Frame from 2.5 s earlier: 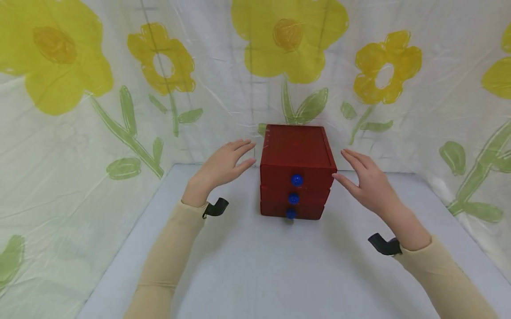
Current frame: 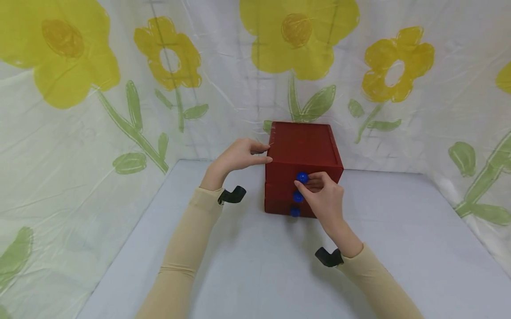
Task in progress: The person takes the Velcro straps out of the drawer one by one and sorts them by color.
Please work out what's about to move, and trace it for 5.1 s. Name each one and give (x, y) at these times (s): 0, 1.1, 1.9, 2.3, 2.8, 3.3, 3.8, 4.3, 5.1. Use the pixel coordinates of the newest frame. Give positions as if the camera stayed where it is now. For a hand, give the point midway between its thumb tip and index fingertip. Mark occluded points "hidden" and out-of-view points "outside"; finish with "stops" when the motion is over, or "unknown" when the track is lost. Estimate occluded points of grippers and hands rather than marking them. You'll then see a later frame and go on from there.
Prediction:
red drawer with blue knob: (303, 175) (304, 179) (305, 186) (305, 189) (305, 191) (306, 194) (306, 198) stops
right hand: (298, 181) (299, 191) (300, 202) (301, 206) (302, 212) (302, 216) (302, 219) (303, 222) (305, 222)

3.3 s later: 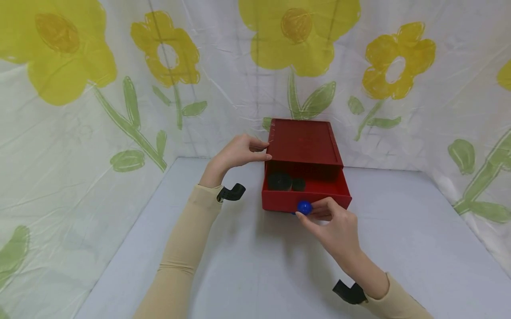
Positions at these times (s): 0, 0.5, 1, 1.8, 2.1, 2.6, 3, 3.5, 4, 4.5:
right hand: (301, 214) (302, 218) (303, 221) (305, 220) (312, 212) (316, 191) (311, 182) (302, 181) (297, 184) (295, 188)

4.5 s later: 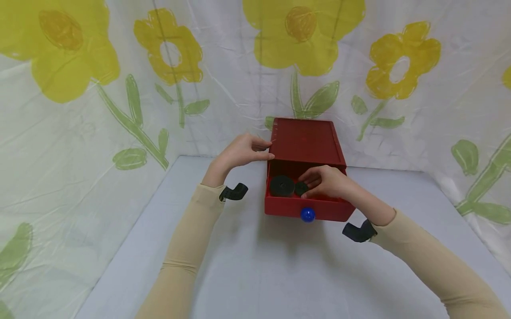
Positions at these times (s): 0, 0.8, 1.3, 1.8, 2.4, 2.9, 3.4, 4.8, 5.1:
small black Velcro roll: (301, 188) (303, 185) (311, 178) (327, 174) (346, 173) (363, 179) (364, 188) (356, 195) (355, 197)
right hand: (298, 188) (299, 185) (309, 179) (325, 176) (343, 174) (360, 180) (361, 188) (352, 195) (351, 197)

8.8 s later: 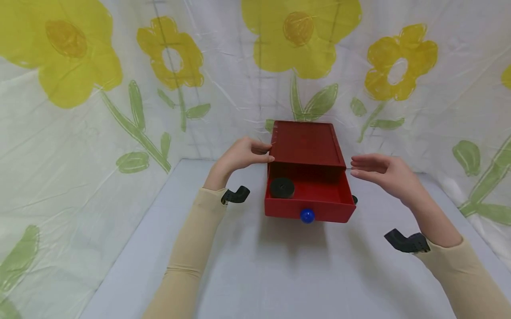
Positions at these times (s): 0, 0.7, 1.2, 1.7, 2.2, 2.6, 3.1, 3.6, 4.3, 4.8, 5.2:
large black Velcro roll: (282, 188) (282, 188) (282, 188) (282, 188) (282, 188) (282, 187) (282, 187) (282, 188) (286, 185) (291, 181) (297, 179)
right hand: (350, 165) (319, 166) (299, 172) (288, 181) (284, 184) (283, 185) (282, 187) (283, 188) (285, 185) (290, 181) (298, 178)

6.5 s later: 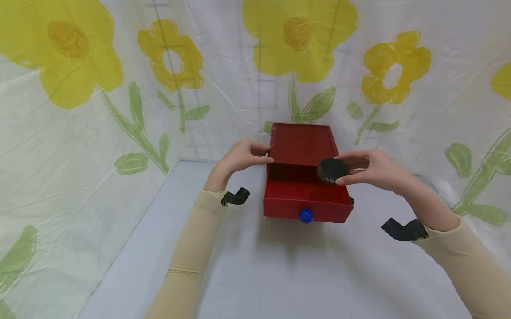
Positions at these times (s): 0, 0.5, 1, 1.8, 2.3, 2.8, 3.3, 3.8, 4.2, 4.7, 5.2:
large black Velcro roll: (332, 171) (353, 169) (368, 172) (372, 179) (370, 184) (372, 192) (368, 198) (366, 201) stops
right hand: (334, 170) (355, 169) (370, 172) (372, 179) (370, 185) (371, 192) (368, 199) stops

